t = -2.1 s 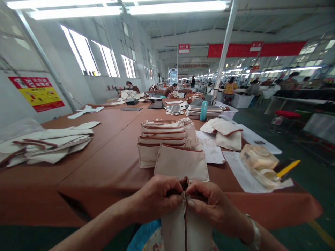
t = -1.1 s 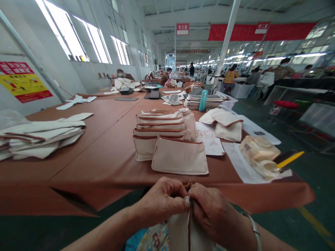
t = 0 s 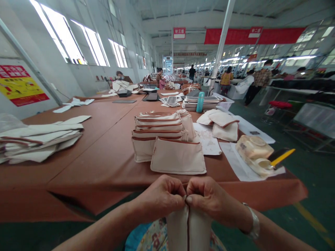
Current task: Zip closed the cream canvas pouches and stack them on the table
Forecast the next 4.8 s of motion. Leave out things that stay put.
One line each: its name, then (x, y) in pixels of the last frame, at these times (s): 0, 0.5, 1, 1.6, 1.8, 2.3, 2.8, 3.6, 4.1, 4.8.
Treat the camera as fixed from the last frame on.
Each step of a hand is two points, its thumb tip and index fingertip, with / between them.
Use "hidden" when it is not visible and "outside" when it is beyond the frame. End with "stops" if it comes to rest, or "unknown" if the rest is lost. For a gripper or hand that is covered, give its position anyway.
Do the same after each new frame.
cream canvas pouch with brown trim: (188, 227) (188, 227) (186, 233) (191, 242) (193, 241) (190, 231) (201, 227) (172, 223) (177, 235) (185, 220)
left hand: (183, 206)/(184, 207) (186, 204)/(184, 206) (181, 208)/(187, 217) (195, 214)/(186, 223) (195, 214)/(184, 224) (183, 188)/(181, 213) (172, 226)/(157, 216) (160, 237)/(168, 217) (183, 223)/(176, 208) (187, 196)/(184, 203)
right hand: (187, 202)/(193, 204) (187, 200)/(192, 202) (196, 209)/(191, 217) (200, 203)/(196, 213) (193, 212)/(203, 226) (196, 210)/(203, 217) (213, 187)/(216, 194) (195, 197)/(192, 195) (182, 210)/(185, 213) (183, 193)/(187, 195)

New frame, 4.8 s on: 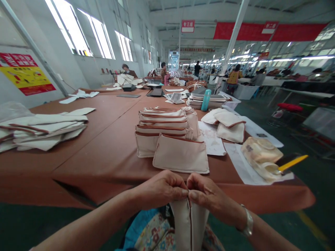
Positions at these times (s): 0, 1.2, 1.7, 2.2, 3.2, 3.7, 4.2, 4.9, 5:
cream canvas pouch with brown trim: (189, 222) (190, 226) (190, 231) (189, 236) (195, 230) (199, 219) (226, 100) (222, 119) (222, 119)
cream canvas pouch with brown trim: (181, 154) (181, 154) (181, 154) (181, 154) (181, 154) (181, 154) (181, 154) (186, 159) (199, 170)
left hand: (192, 197)/(188, 204) (187, 203)/(188, 205) (190, 207)/(188, 211) (197, 211)/(189, 213) (201, 213)/(193, 217) (208, 201)/(198, 210) unknown
right hand: (188, 194)/(191, 195) (189, 196)/(192, 199) (191, 201)/(192, 203) unknown

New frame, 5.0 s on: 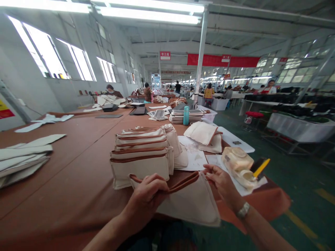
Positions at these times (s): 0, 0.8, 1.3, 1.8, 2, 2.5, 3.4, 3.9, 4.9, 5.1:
cream canvas pouch with brown trim: (177, 199) outside outside outside outside outside outside outside outside outside
left hand: (166, 189)/(167, 194) outside outside outside outside outside outside outside outside outside
right hand: (206, 177)/(205, 169) outside outside (170, 245)/outside (170, 239)/outside (166, 239)/outside (171, 245)/outside (166, 246)/outside outside outside

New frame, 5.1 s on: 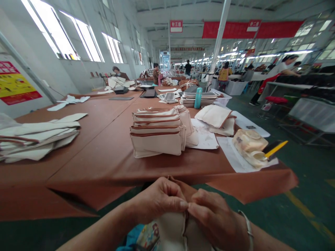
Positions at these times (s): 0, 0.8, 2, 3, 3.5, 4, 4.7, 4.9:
cream canvas pouch with brown trim: (183, 227) (189, 225) (191, 218) hidden hidden (178, 194) (170, 204) (171, 204)
left hand: (190, 207)/(184, 213) (192, 199)/(185, 202) (176, 197)/(179, 203) unknown
right hand: (198, 219)/(188, 215) (192, 194)/(196, 206) (189, 195)/(188, 205) (188, 183)/(190, 185) unknown

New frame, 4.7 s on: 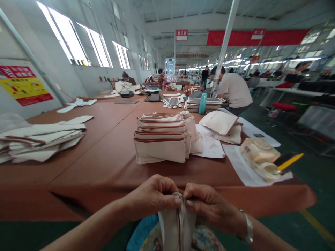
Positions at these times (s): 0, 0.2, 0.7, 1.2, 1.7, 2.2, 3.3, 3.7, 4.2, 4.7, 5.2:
cream canvas pouch with brown trim: (178, 224) (178, 224) (187, 225) (191, 234) (192, 241) (197, 244) (195, 239) (196, 244) (196, 245) (202, 240) (202, 241)
left hand: (184, 202)/(178, 207) (184, 200)/(182, 211) (184, 196)/(182, 206) (193, 206)/(183, 214) (190, 212)/(189, 218) (190, 221)/(188, 224) (182, 184)/(182, 215) (195, 218)/(184, 224) (197, 203)/(188, 223) (202, 215)/(196, 221) (204, 208)/(195, 218)
right hand: (187, 204)/(190, 208) (187, 201)/(189, 212) (190, 185)/(193, 200) (188, 203)/(192, 206) (202, 218)/(198, 226) (207, 195)/(201, 216) (199, 215)/(199, 219) (200, 220)/(199, 224) (199, 214)/(200, 219) (209, 205)/(208, 214) (204, 209)/(209, 216)

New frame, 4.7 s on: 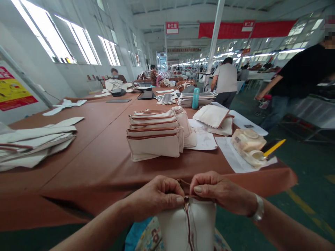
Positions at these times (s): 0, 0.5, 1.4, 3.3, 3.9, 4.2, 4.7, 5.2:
cream canvas pouch with brown trim: (187, 223) (188, 224) (211, 204) (227, 181) (224, 188) (221, 192) (221, 203) (221, 189)
yellow-handled brush: (271, 150) (271, 150) (271, 150) (300, 154) (297, 162) (324, 177) (315, 197) hidden
left hand: (187, 201)/(183, 208) (189, 194)/(183, 205) (209, 176)/(204, 180) (227, 176)/(222, 179) (229, 179)/(226, 182) (230, 177)/(225, 181) (228, 185)/(223, 189) (219, 200)/(223, 203)
right hand: (194, 192)/(195, 200) (191, 196)/(196, 202) (223, 194)/(221, 198) (292, 149)/(289, 152) (289, 161)/(287, 163) (314, 169)/(313, 174) (293, 186)/(295, 191) unknown

